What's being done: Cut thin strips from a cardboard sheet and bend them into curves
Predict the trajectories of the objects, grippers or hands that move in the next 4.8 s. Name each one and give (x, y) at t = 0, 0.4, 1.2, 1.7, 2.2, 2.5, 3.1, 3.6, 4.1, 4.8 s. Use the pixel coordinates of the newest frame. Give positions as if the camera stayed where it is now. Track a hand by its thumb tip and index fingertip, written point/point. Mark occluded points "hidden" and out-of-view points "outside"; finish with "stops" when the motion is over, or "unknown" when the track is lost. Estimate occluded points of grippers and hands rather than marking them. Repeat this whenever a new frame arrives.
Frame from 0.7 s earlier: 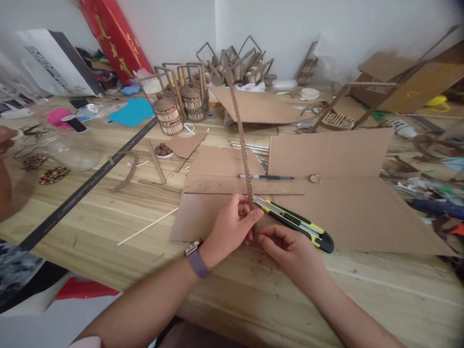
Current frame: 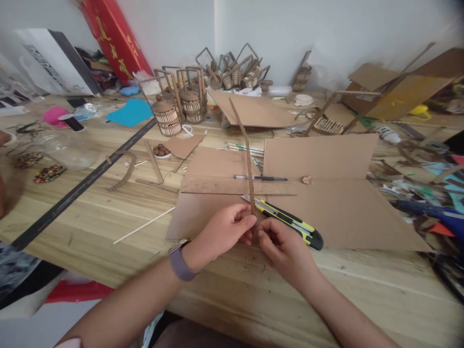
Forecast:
thin corrugated cardboard strip: (250, 172) (259, 179) (256, 179) (255, 183) (257, 181) (258, 181) (257, 183) (257, 185) (257, 187) (256, 189)
left hand: (258, 218)/(256, 214) (251, 238)/(247, 248) (248, 233)/(252, 239) (248, 239)/(250, 246) (253, 241)/(252, 237) (247, 237)/(248, 245) (252, 240)/(252, 242) (250, 235)/(252, 247) (251, 237)/(248, 256) (257, 233)/(253, 250)
right hand: (257, 231)/(257, 241) (258, 235)/(256, 242) (255, 239)/(255, 232) (260, 236)/(257, 242) (260, 239)/(256, 243) (257, 237)/(253, 243) (263, 240)/(261, 245) (260, 238)/(255, 244) (260, 239)/(257, 244) (256, 236)/(252, 237)

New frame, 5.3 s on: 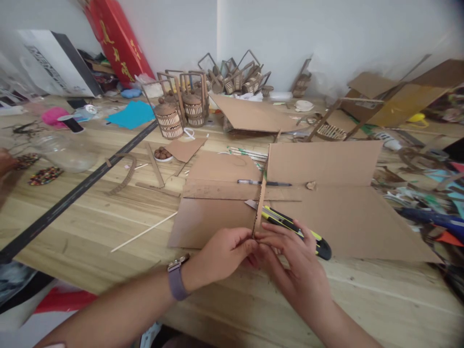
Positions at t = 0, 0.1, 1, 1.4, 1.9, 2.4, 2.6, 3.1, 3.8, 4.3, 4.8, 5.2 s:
thin corrugated cardboard strip: (262, 195) (263, 195) (262, 196) (262, 198) (262, 201) (261, 201) (263, 203) (260, 204) (260, 208) (262, 210) (258, 210) (260, 214)
left hand: (266, 241)/(261, 255) (265, 241)/(261, 256) (266, 240)/(264, 252) (267, 243)/(269, 250) (266, 242)/(270, 254) (266, 238)/(269, 247) (267, 241)/(269, 252) (266, 238)/(270, 245) (268, 241)/(268, 252) (266, 241)/(263, 259) (266, 240)/(270, 247) (267, 241)/(269, 257)
right hand: (264, 246)/(260, 247) (264, 246)/(260, 247) (264, 243)/(259, 243) (267, 241)/(263, 242) (265, 241)/(261, 240) (261, 243)/(258, 242) (268, 239)/(264, 239) (261, 242)/(258, 241) (268, 241)/(267, 241) (266, 241)/(265, 242) stops

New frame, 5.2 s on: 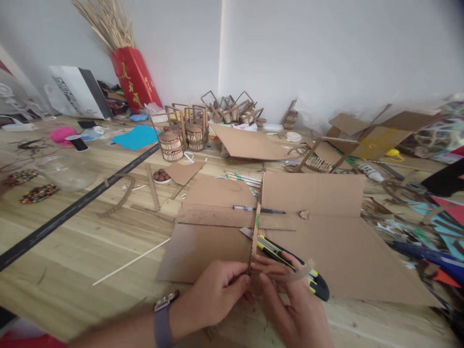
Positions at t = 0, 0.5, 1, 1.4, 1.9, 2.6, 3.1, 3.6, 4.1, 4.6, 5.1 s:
thin corrugated cardboard strip: (254, 245) (253, 245) (253, 250) (253, 253) (251, 253) (252, 258) (251, 259) (248, 259) (248, 263) stops
left hand: (261, 277)/(264, 295) (259, 272)/(261, 286) (261, 275)/(265, 286) (260, 274)/(265, 286) (258, 273)/(264, 282) (258, 277)/(262, 289) (257, 276)/(259, 293) (258, 273)/(261, 284) (258, 277)/(266, 287) (259, 272)/(262, 285) (257, 280)/(261, 293)

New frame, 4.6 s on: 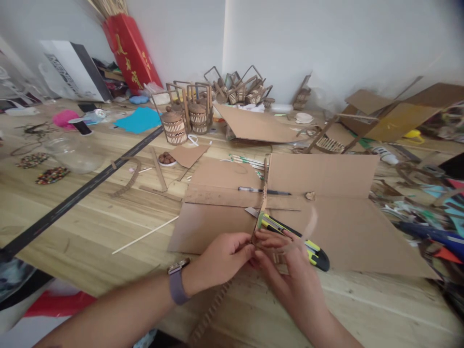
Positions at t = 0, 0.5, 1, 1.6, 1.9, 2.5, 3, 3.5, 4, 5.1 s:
thin corrugated cardboard strip: (254, 240) (256, 240) (254, 239) (254, 239) (256, 239) (256, 239) (257, 239) (246, 224) stops
yellow and black utility knife: (290, 233) (290, 233) (290, 233) (290, 233) (290, 233) (290, 233) (290, 233) (286, 231) (289, 252) (302, 254)
left hand: (264, 245)/(266, 257) (262, 253)/(265, 263) (264, 248)/(264, 260) (262, 247)/(265, 256) (261, 251)/(267, 263) (262, 255)/(268, 257) (261, 252)/(262, 262) (256, 230)/(253, 235) (255, 231)/(253, 236) (250, 231)/(248, 248)
right hand: (260, 250)/(261, 249) (267, 249)/(263, 248) (262, 250)/(257, 249) (259, 251)/(257, 250) (266, 248)/(261, 247) (266, 246)/(260, 245) (269, 244)/(264, 240) (284, 234)/(282, 224) (276, 254)/(267, 232) (277, 251)/(270, 234)

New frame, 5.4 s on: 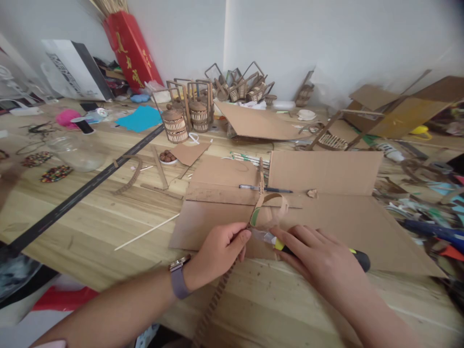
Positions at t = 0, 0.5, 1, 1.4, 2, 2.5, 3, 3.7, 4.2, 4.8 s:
thin corrugated cardboard strip: (250, 224) (253, 225) (248, 219) (251, 225) (262, 239) (263, 239) (260, 240) stops
yellow and black utility knife: (304, 251) (297, 256) (296, 252) (293, 248) (311, 252) stops
left hand: (250, 231)/(248, 248) (252, 230)/(250, 250) (249, 226)/(249, 240) (252, 231)/(253, 241) (263, 249)/(260, 262) (263, 249)/(258, 265) (264, 250)/(259, 263) (264, 249)/(264, 256) (257, 246)/(262, 257) (260, 244)/(259, 256)
right hand: (280, 244)/(271, 230) (275, 252)/(267, 232) (279, 246)/(271, 229) (277, 243)/(275, 237) (267, 247)/(264, 247) (270, 243)/(271, 246) (266, 247)/(262, 248) (269, 246)/(265, 248) (267, 247)/(259, 248) (263, 249)/(262, 246)

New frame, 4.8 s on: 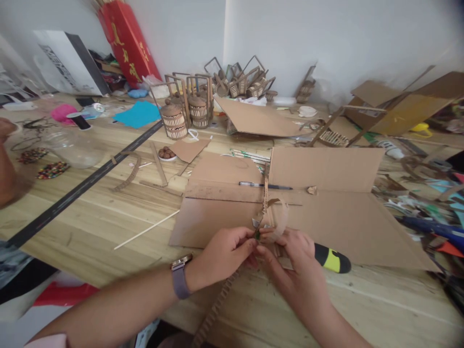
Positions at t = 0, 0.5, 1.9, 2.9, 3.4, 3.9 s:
left hand: (260, 240)/(259, 252) (263, 247)/(260, 260) (261, 244)/(259, 258) (263, 245)/(263, 259) (264, 252)/(264, 269) (263, 242)/(261, 257)
right hand: (263, 245)/(262, 243) (274, 238)/(270, 235) (261, 247)/(259, 243) (264, 245)/(260, 241) (277, 239)/(271, 236) (265, 245)/(262, 245)

